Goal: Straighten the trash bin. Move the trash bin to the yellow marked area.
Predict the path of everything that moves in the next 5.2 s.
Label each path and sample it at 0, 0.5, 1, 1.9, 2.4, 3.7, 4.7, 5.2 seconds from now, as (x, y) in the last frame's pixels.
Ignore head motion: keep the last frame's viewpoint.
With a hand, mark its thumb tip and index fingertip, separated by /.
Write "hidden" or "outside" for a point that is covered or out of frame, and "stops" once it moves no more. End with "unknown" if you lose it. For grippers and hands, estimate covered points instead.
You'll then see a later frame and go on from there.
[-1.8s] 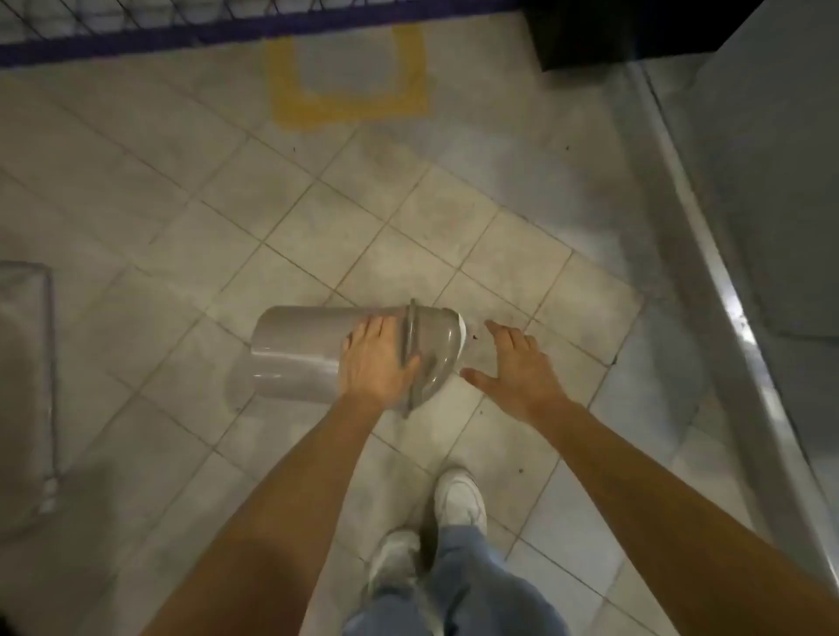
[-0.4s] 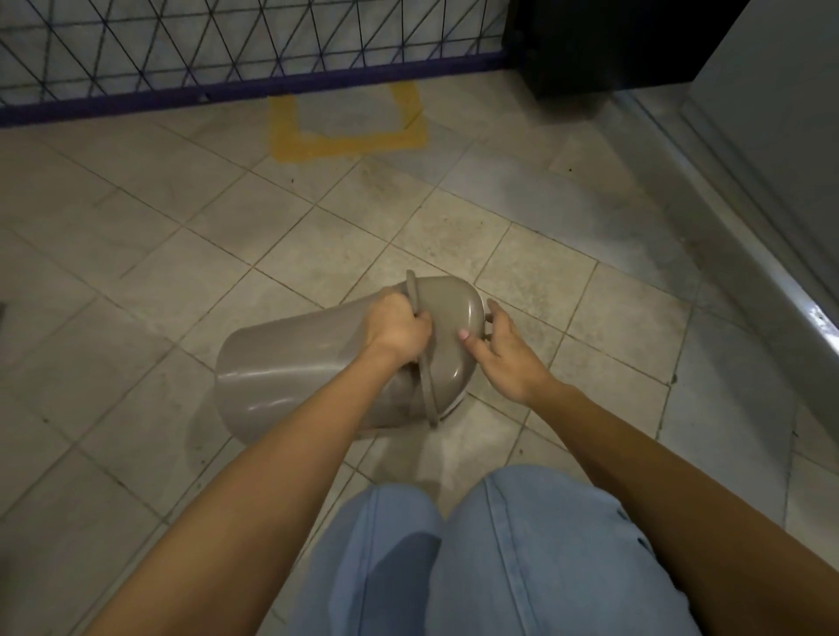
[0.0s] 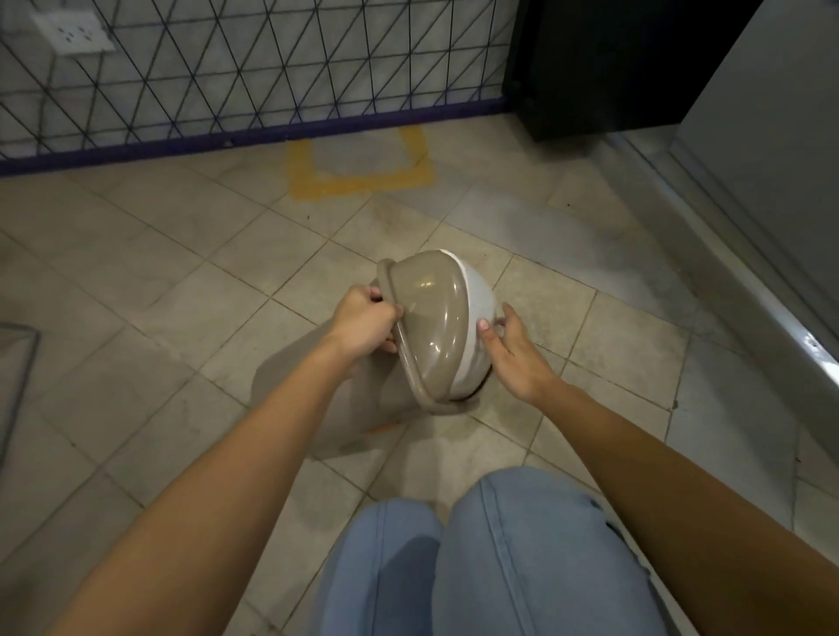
beige trash bin with white swing lid: (387, 357) (406, 319) (413, 317) (425, 324) (426, 322) (398, 265) (397, 187) (369, 144)
left hand: (397, 311)/(397, 306) (364, 294)/(359, 286) (318, 317)/(328, 305) (339, 340)/(333, 293) (399, 407)/(328, 287) (372, 328)/(314, 241) (379, 243)/(321, 174) (349, 196)/(298, 128)
right hand: (479, 317)/(495, 296) (479, 291)/(512, 281) (464, 337)/(479, 302) (475, 400)/(500, 281) (470, 402)/(509, 264) (443, 328)/(475, 204) (439, 243)/(462, 129) (408, 197)/(428, 90)

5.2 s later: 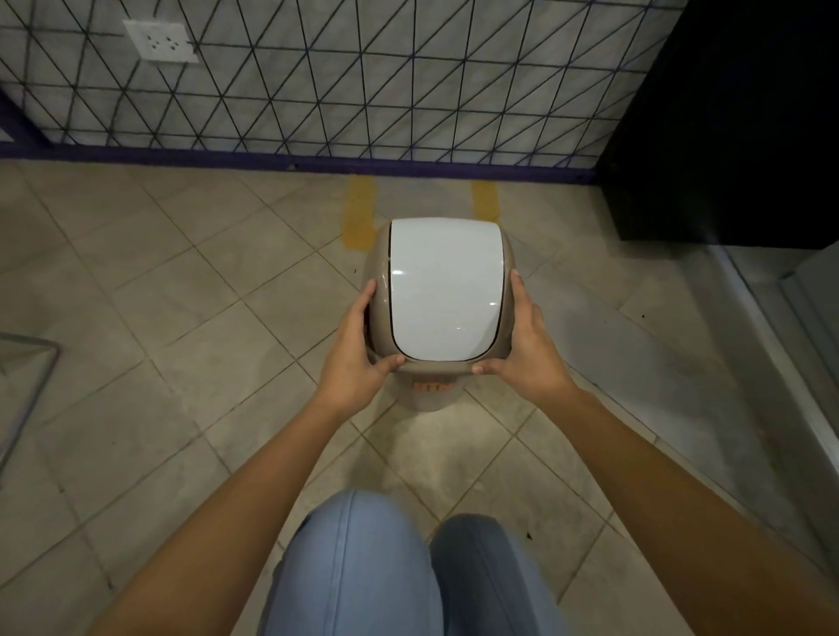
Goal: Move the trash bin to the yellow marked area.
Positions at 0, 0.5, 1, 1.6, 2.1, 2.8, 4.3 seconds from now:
beige trash bin with white swing lid: (439, 306) (437, 286) (432, 242) (437, 202) (440, 192) (442, 166) (431, 133)
left hand: (405, 359)/(369, 280) (404, 341)/(364, 270) (403, 286)/(370, 235) (407, 238)/(385, 191) (412, 235)/(395, 190) (419, 208)/(391, 151) (410, 164)/(387, 126)
right hand: (468, 371)/(517, 267) (466, 350)/(518, 253) (460, 292)/(494, 230) (460, 247)/(497, 189) (462, 239)/(495, 177) (461, 209)/(497, 138) (450, 165)/(483, 103)

